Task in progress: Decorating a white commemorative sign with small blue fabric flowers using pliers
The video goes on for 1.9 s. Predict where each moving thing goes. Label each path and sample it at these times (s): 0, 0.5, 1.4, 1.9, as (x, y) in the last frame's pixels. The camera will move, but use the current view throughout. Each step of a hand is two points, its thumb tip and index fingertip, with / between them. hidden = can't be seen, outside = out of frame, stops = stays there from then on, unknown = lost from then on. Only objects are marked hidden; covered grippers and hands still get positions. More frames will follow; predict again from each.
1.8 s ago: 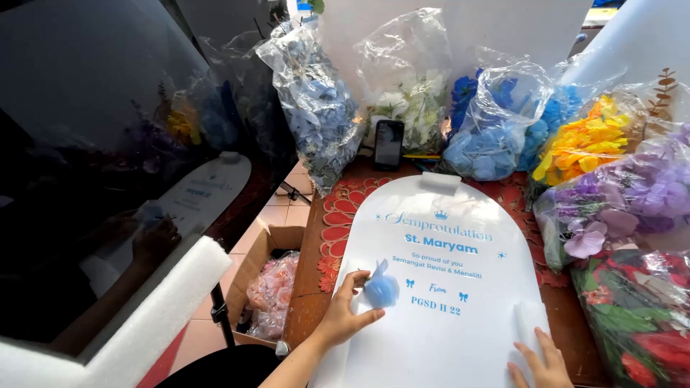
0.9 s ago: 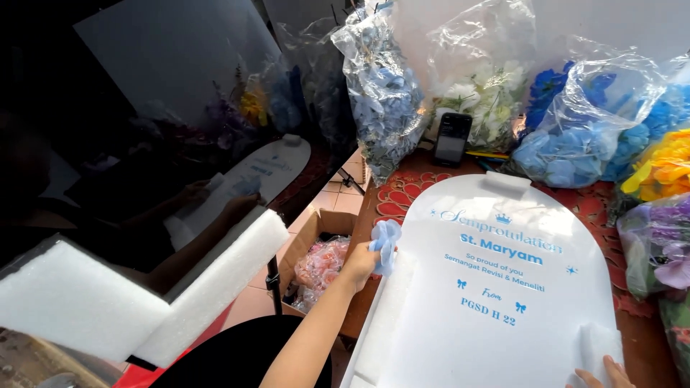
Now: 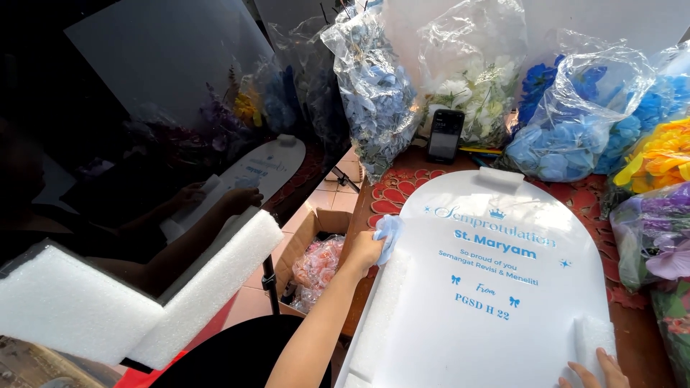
light blue fabric flower: (387, 236) (397, 238) (396, 247) (402, 249)
left hand: (387, 237)/(389, 238) (393, 240)/(393, 248) (392, 226)/(381, 235) (402, 246)/(399, 240)

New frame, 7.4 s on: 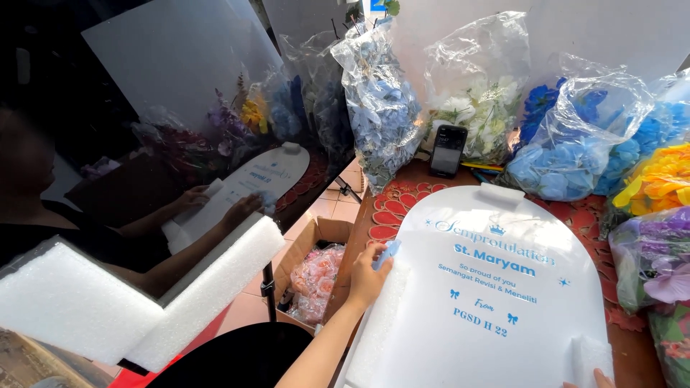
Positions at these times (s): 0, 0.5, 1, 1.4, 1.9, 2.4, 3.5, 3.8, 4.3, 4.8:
light blue fabric flower: (387, 253) (383, 250) (373, 254) (373, 253) (379, 253) (382, 254) (385, 261) (378, 266) (381, 262) (387, 265)
left hand: (391, 261)/(386, 250) (385, 262)/(379, 254) (374, 262)/(371, 264) (375, 262)/(372, 264) (382, 263)/(377, 265) (386, 265)/(378, 275) (377, 263)/(384, 269) (351, 257)/(360, 246) (375, 264)/(381, 262) (353, 256)/(358, 253)

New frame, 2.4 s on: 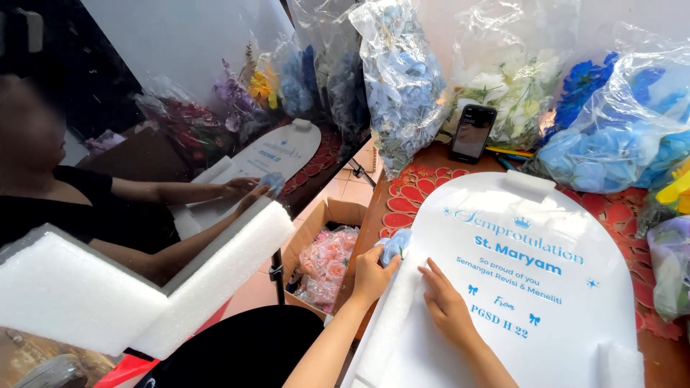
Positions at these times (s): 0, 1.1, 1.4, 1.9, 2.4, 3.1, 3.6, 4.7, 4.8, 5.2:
left hand: (398, 256)/(389, 266) (389, 253)/(396, 260) (361, 247)/(371, 236) (387, 255)/(393, 253) (363, 246)/(369, 241) (369, 248)/(376, 246) (374, 247)/(377, 244) stops
right hand: (429, 296)/(419, 269) (438, 289)/(432, 269) (436, 292)/(426, 272) (434, 299)/(413, 276) (440, 298)/(418, 276) (438, 300)/(423, 275) (589, 186)/(625, 156) (610, 167)/(621, 162) (610, 170)/(615, 167) (663, 143)/(656, 134)

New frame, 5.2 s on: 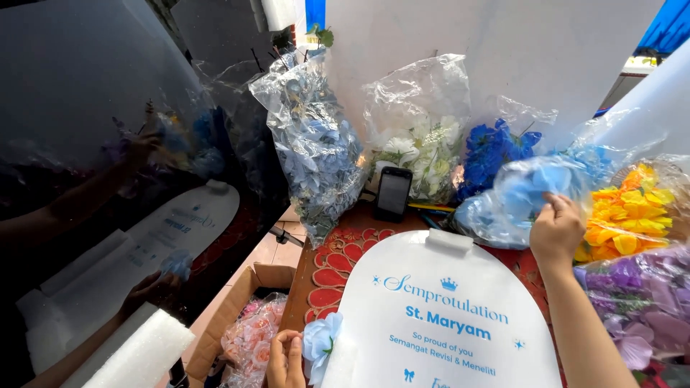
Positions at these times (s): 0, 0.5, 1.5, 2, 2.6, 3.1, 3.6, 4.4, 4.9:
light blue fabric flower: (536, 188) (414, 367) outside outside outside outside outside outside outside
left hand: (295, 341)/(298, 336) (301, 356)/(305, 347) outside outside outside outside outside/(363, 381) outside outside
right hand: (550, 207)/(543, 197) outside outside outside outside outside outside outside outside

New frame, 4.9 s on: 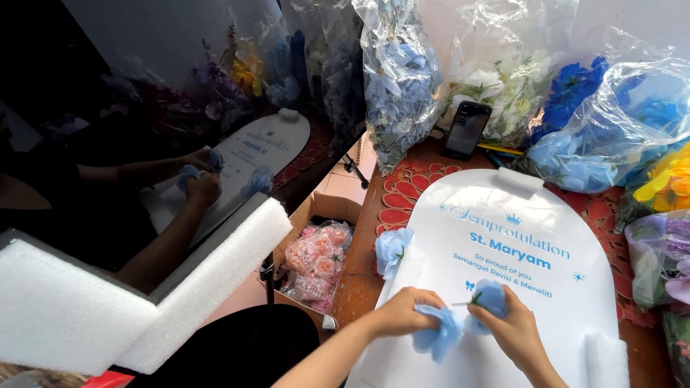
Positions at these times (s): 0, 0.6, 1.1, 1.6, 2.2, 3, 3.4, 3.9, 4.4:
light blue fabric flower: (487, 302) (452, 274) (446, 276) (444, 278) (433, 276) (428, 273) (426, 273) (424, 276) (426, 279)
light blue fabric flower: (439, 331) (369, 278) (375, 280) (375, 279) (376, 280) (372, 274) (375, 270) (367, 269) (389, 265)
left hand: (444, 326)/(451, 319) (378, 280)/(380, 285) (384, 273)/(385, 284) (382, 273)/(387, 281) (384, 275)/(388, 281) (375, 269)/(386, 273) (377, 265)/(386, 256) (366, 260)/(373, 254) (392, 258)/(398, 249)
right hand: (472, 307)/(480, 291) (449, 269)/(452, 278) (442, 271)/(449, 289) (442, 272)/(440, 273) (431, 270)/(427, 272) (471, 257)/(464, 255) (435, 275)/(439, 258) (433, 271)/(443, 246) (622, 337)/(620, 321)

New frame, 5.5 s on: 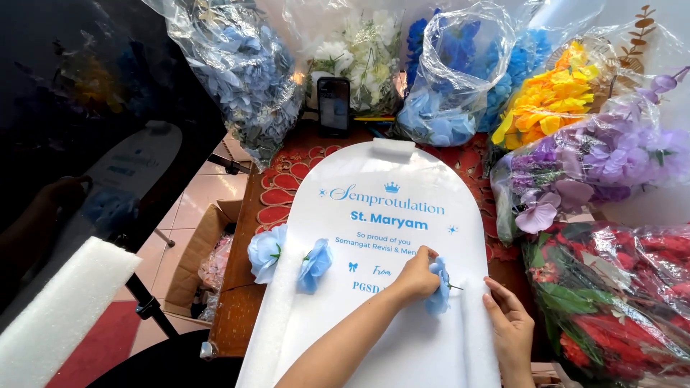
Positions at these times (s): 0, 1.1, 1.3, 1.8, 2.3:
light blue fabric flower: (438, 287) (447, 290) stops
left hand: (429, 280)/(436, 261) (424, 277)/(423, 275) (437, 295)/(447, 278) (440, 297)/(443, 307) (413, 298)/(424, 295)

